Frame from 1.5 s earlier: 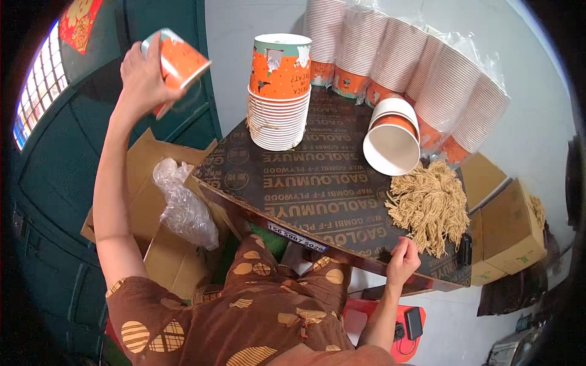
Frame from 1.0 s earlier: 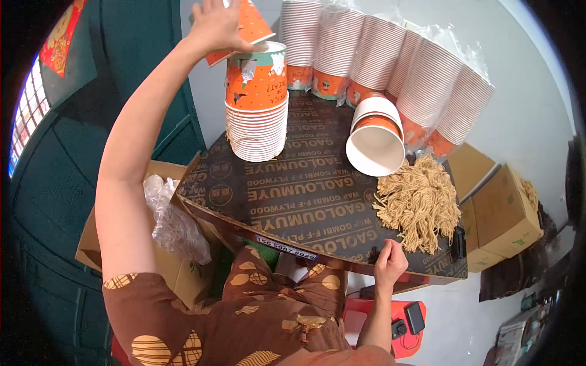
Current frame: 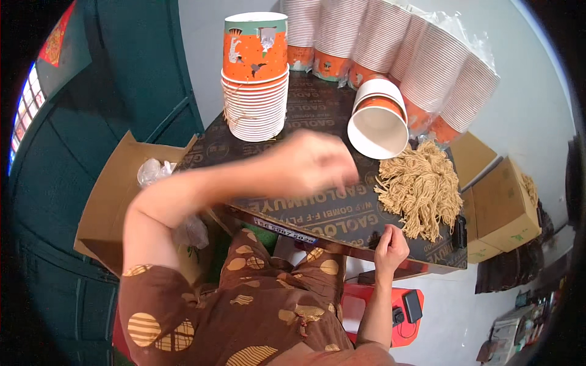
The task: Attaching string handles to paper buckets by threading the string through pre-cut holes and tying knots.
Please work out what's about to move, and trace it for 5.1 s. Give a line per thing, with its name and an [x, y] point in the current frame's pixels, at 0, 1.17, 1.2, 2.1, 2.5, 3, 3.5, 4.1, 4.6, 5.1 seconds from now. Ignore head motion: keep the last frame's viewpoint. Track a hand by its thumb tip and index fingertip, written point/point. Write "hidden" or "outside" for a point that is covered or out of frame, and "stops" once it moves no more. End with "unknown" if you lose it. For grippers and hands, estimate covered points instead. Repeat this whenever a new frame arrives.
orange paper bucket: [378, 128] [378, 128] [378, 128] [378, 128] [378, 128] [377, 126] [370, 124] [340, 158] [332, 155] [323, 155]
left hand: [348, 173]/[346, 180] outside outside outside [354, 352]/[381, 350] [347, 126]/[344, 118] [338, 115]/[333, 114] [308, 140]/[308, 118] [310, 186]/[321, 169] [323, 226]/[316, 191]

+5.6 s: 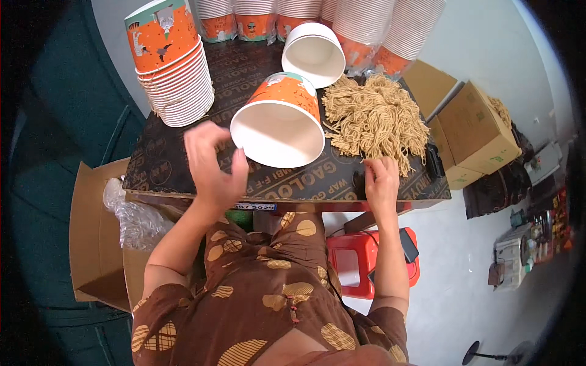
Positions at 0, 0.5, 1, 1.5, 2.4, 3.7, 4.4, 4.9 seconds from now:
orange paper bucket: [278, 121] [285, 122] [289, 126] [286, 141] [296, 155] [298, 161] stops
piece of twine string: hidden hidden [348, 166] [335, 187] [340, 195] hidden hidden hidden
left hand: [236, 150]/[227, 132] [240, 137]/[231, 131] [246, 151]/[239, 154] [245, 170]/[237, 176] [243, 159]/[236, 168] [269, 203]/[275, 213] [273, 212]/[276, 215] [273, 212]/[276, 214]
right hand: [369, 166]/[368, 162] [359, 154]/[360, 152] [336, 200]/[334, 197] [303, 222]/[300, 216] [350, 188]/[338, 186] [313, 206]/[311, 225] [305, 211]/[297, 223] [305, 211]/[296, 219]

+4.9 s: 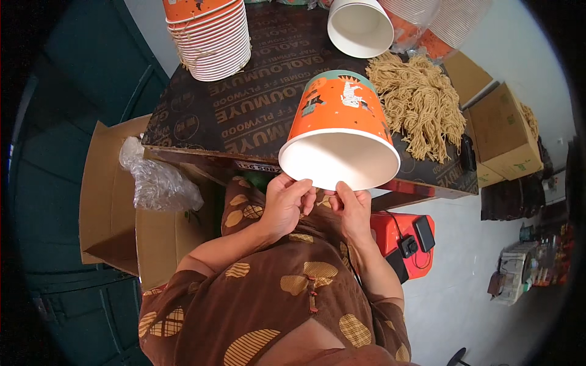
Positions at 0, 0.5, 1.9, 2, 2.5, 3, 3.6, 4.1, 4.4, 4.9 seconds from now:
orange paper bucket: [340, 130] [339, 131] [364, 140] [364, 140] [354, 125] [340, 115] [347, 116] [343, 115] stops
piece of twine string: hidden [320, 202] [324, 186] [323, 186] [325, 181] [364, 176] [366, 173] [368, 170] [370, 169] [366, 175]
left hand: [307, 179]/[309, 181] [306, 177]/[309, 178] [318, 179]/[320, 181] [317, 179]/[320, 181] [314, 169]/[313, 176] [304, 170]/[320, 176] [193, 155]/[210, 155] [120, 176]/[113, 179] [260, 185]/[260, 197] [336, 212]/[332, 218]
right hand: [339, 182]/[328, 190] [337, 182]/[326, 188] [328, 181]/[330, 173] [328, 180]/[329, 174] [333, 176]/[337, 174] [320, 193]/[319, 188] [344, 172]/[342, 161] [341, 171]/[340, 162] [352, 184]/[344, 170] [358, 196]/[352, 180]

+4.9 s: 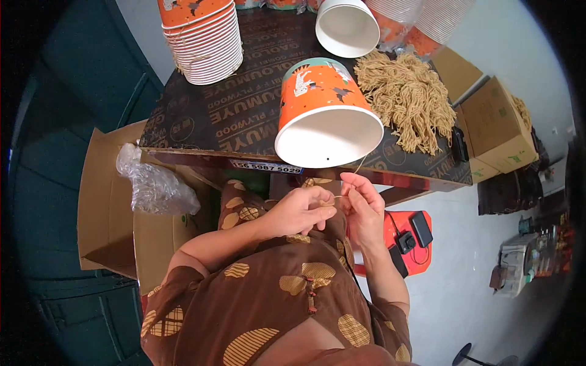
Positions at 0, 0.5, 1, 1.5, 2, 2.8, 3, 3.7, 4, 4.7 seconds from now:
orange paper bucket: [326, 113] [326, 113] [331, 114] [295, 112] [293, 115] [294, 115] [295, 116] [280, 108] [275, 105] [275, 105]
piece of twine string: [357, 169] [354, 177] [355, 174] [360, 164] [368, 155] [368, 154] [369, 153] [367, 156] [364, 159] [359, 164]
left hand: [330, 207]/[326, 213] [317, 198]/[311, 208] [305, 154]/[310, 179] [291, 158]/[300, 183] [289, 161]/[293, 186] [291, 162]/[296, 187] [290, 161]/[297, 186] [268, 153]/[294, 194] [286, 166]/[291, 201] [296, 176]/[292, 191]
right hand: [350, 190]/[344, 175] [330, 206]/[331, 204] [335, 196]/[332, 196] [338, 199]/[338, 202] [336, 177]/[339, 181] [331, 174]/[334, 178] [330, 177]/[334, 178] [323, 177]/[324, 174] [317, 180]/[317, 176] [309, 185]/[309, 182]

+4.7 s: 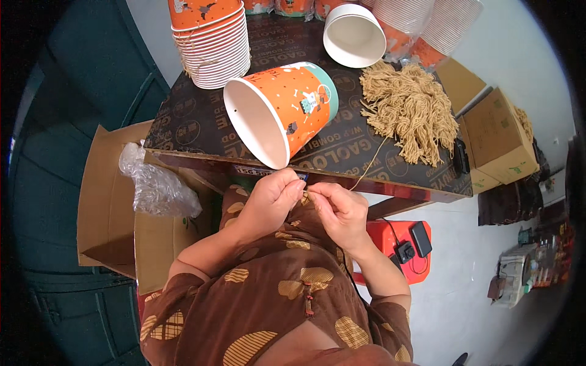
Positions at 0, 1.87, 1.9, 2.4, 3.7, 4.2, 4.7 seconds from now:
orange paper bucket: [280, 112] [290, 121] [290, 122] [302, 125] [334, 126] [339, 126] [347, 126]
piece of twine string: [363, 174] [368, 169] [368, 169] [368, 167] [358, 198] [346, 181] [344, 178]
left hand: [300, 183]/[295, 198] [301, 183]/[294, 182] [302, 184]/[295, 183] [324, 189]/[327, 178] [336, 167]/[337, 160] [325, 174]/[330, 162] [334, 163]/[332, 162]
right hand: [312, 194]/[313, 190] [315, 176]/[320, 174] [315, 176]/[319, 174] [341, 181]/[339, 174] [314, 215]/[319, 216] [352, 191]/[353, 183] [358, 187]/[355, 176]

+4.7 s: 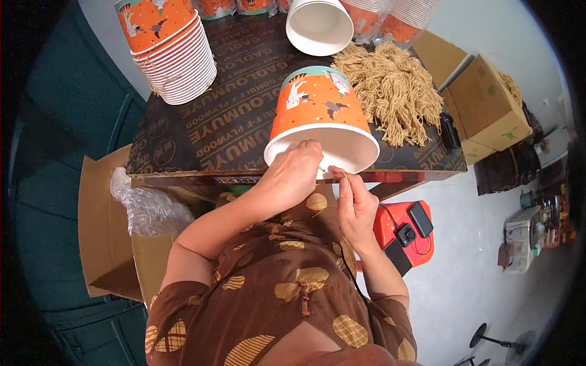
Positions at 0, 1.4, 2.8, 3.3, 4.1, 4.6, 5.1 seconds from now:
left hand: [314, 159]/[311, 158] [306, 167]/[308, 159] [326, 164]/[325, 168] [319, 171]/[321, 167] [320, 174]/[320, 171] [319, 176]/[317, 174] [316, 175]/[314, 174]
right hand: [342, 180]/[338, 170] [340, 179]/[335, 171] [346, 175]/[336, 171] [343, 175]/[332, 171] [346, 183]/[341, 192] [328, 174]/[328, 163] [330, 176]/[334, 170]

